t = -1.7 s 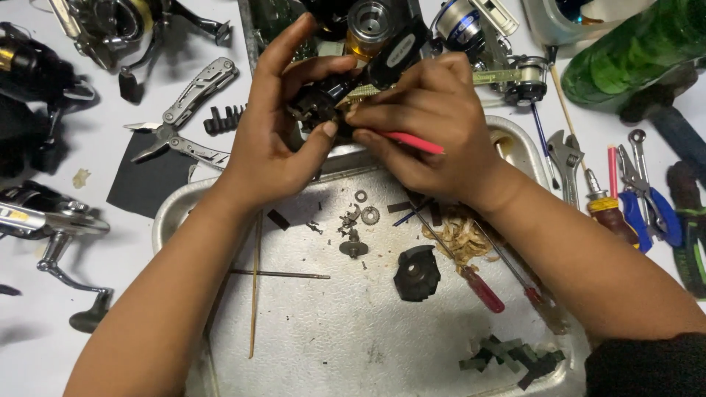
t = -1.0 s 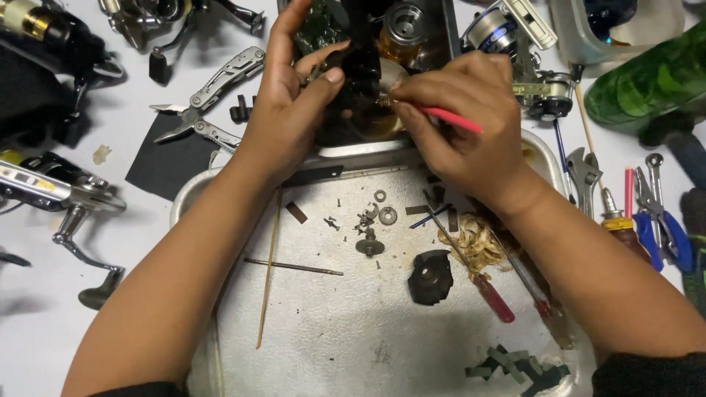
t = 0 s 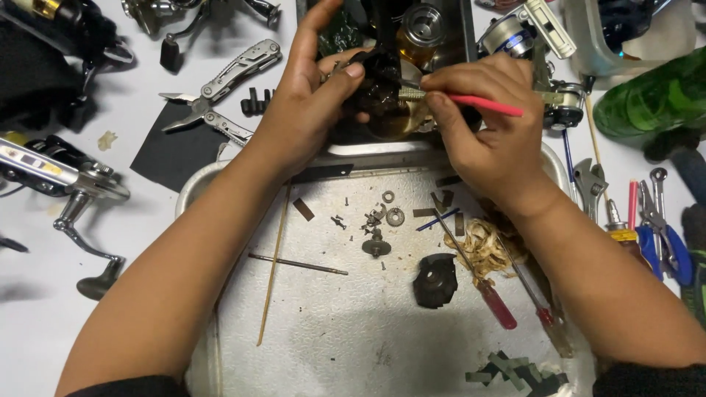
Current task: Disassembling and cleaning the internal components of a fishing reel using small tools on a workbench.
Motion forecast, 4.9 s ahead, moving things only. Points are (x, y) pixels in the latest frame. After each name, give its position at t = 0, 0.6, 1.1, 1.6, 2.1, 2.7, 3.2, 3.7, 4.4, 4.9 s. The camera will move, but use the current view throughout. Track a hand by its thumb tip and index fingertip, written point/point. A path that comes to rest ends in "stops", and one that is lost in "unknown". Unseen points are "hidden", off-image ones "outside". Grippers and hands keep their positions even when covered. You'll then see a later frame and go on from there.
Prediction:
small pink-handled brush: (459, 99) (457, 110) (466, 115) (447, 112) (448, 100) (437, 109) (429, 112) (424, 124) (448, 107) (452, 123)
left hand: (358, 71)/(338, 3) (360, 68)/(344, 0) (363, 74)/outside (364, 75)/(346, 0) (366, 82)/(349, 0) (369, 85)/outside (367, 85)/outside (364, 80)/outside (376, 114)/(386, 19) (376, 119)/(391, 21)
right hand: (432, 93)/(427, 89) (423, 100)/(420, 95) (426, 107)/(426, 99) (416, 108)/(415, 106) (424, 98)/(422, 94) (408, 102)/(411, 98) (407, 111)/(404, 109) (399, 124)/(397, 118) (422, 100)/(417, 105) (420, 114)/(421, 121)

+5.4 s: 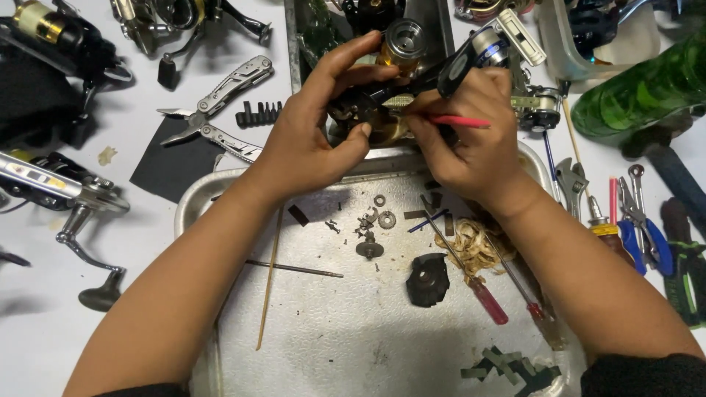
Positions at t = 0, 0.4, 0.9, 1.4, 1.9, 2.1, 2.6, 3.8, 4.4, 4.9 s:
black fishing reel body: (364, 106) (361, 88) (350, 83) (357, 88) (364, 96) (365, 98) (365, 100) (365, 99) (367, 93) (367, 91)
small pink-handled brush: (436, 119) (414, 120) (414, 124) (466, 106) (432, 116) (425, 120) (426, 127) (425, 103) (438, 99) (454, 94)
left hand: (360, 127)/(373, 40) (357, 105)/(339, 20) (334, 76)/(315, 11) (335, 68)/(332, 26) (351, 78)/(340, 32) (356, 79)/(340, 29) (372, 86)/(344, 31) (374, 95)/(346, 24) (363, 89)/(341, 21) (362, 94)/(340, 20)
right hand: (410, 115)/(412, 117) (399, 126)/(404, 116) (399, 127)/(400, 122) (440, 97)/(437, 98) (407, 110)/(408, 111) (393, 111)/(396, 106) (397, 122)/(401, 123) (405, 103)/(405, 102) (412, 96)/(409, 92) (421, 91)/(417, 80)

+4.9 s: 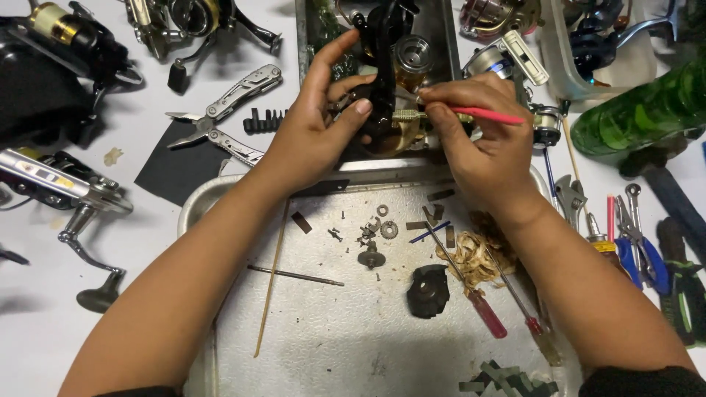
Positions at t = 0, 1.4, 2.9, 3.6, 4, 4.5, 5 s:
small pink-handled brush: (461, 110) (439, 125) (425, 145) stops
left hand: (371, 106)/(352, 35) (379, 113)/(355, 37) (370, 112)/(351, 36) (368, 116)/(362, 42) (358, 116)/(353, 40) (352, 119)/(351, 40) (357, 120)/(353, 42)
right hand: (429, 106)/(425, 96) (411, 123)/(408, 118) (393, 137)/(395, 127) (392, 144)/(391, 134) stops

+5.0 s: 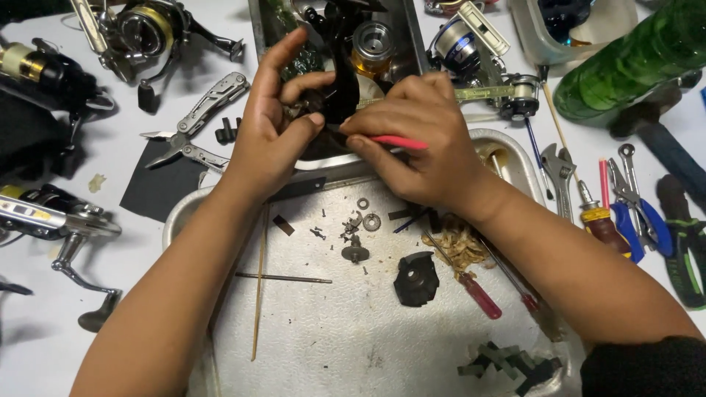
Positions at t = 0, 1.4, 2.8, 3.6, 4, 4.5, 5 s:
black fishing reel body: (335, 100) (333, 102) (343, 118) (339, 115) (337, 111) (316, 90) (314, 84)
small pink-handled brush: (381, 139) (386, 130) (401, 125) (398, 128) (392, 128) (384, 126) (384, 126)
left hand: (317, 117)/(299, 38) (326, 114)/(296, 34) (342, 142)/(340, 60) (339, 138)/(331, 50) (338, 129)/(324, 43) (306, 101)/(273, 23) (298, 94)/(267, 22)
right hand: (347, 142)/(344, 130) (357, 130)/(360, 124) (380, 128)/(385, 122) (379, 129)/(382, 123) (373, 133)/(378, 123) (367, 134)/(365, 121) (368, 134)/(367, 123)

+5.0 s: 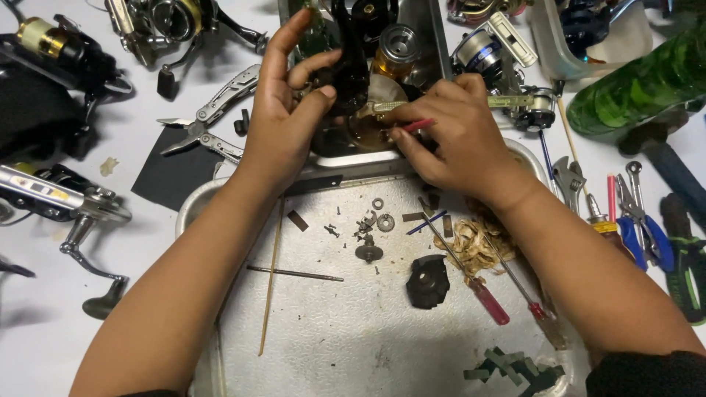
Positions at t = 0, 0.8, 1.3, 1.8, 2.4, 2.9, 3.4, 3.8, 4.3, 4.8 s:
black fishing reel body: (344, 82) (359, 98) stops
small pink-handled brush: (408, 128) (414, 127) (402, 133) (405, 123) (416, 117) (408, 131) (422, 116) (416, 127) (418, 130) (417, 123)
left hand: (327, 90)/(304, 16) (345, 97)/(322, 28) (344, 97)/(324, 30) (344, 97)/(321, 29) (346, 101)/(326, 30) (346, 100)/(326, 30) (346, 98)/(324, 29) stops
right hand: (392, 134)/(391, 124) (379, 123)/(384, 118) (375, 138)/(378, 127) (382, 126)/(387, 121) (389, 113)/(396, 112) (375, 133)/(376, 120) (391, 119)/(388, 114) (380, 126)/(382, 118) (381, 131)/(382, 121) (383, 121)/(385, 114)

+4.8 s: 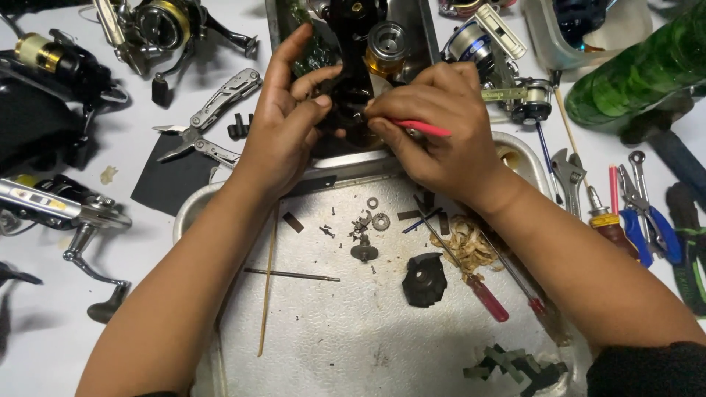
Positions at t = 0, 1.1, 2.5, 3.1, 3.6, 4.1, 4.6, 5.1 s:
right hand: (368, 122)/(369, 114) (374, 130)/(376, 125) (368, 125)/(373, 120) (365, 128)/(366, 123) (365, 130)/(367, 127) (380, 117)/(383, 121) (366, 127)/(366, 121) (365, 125)/(364, 117)

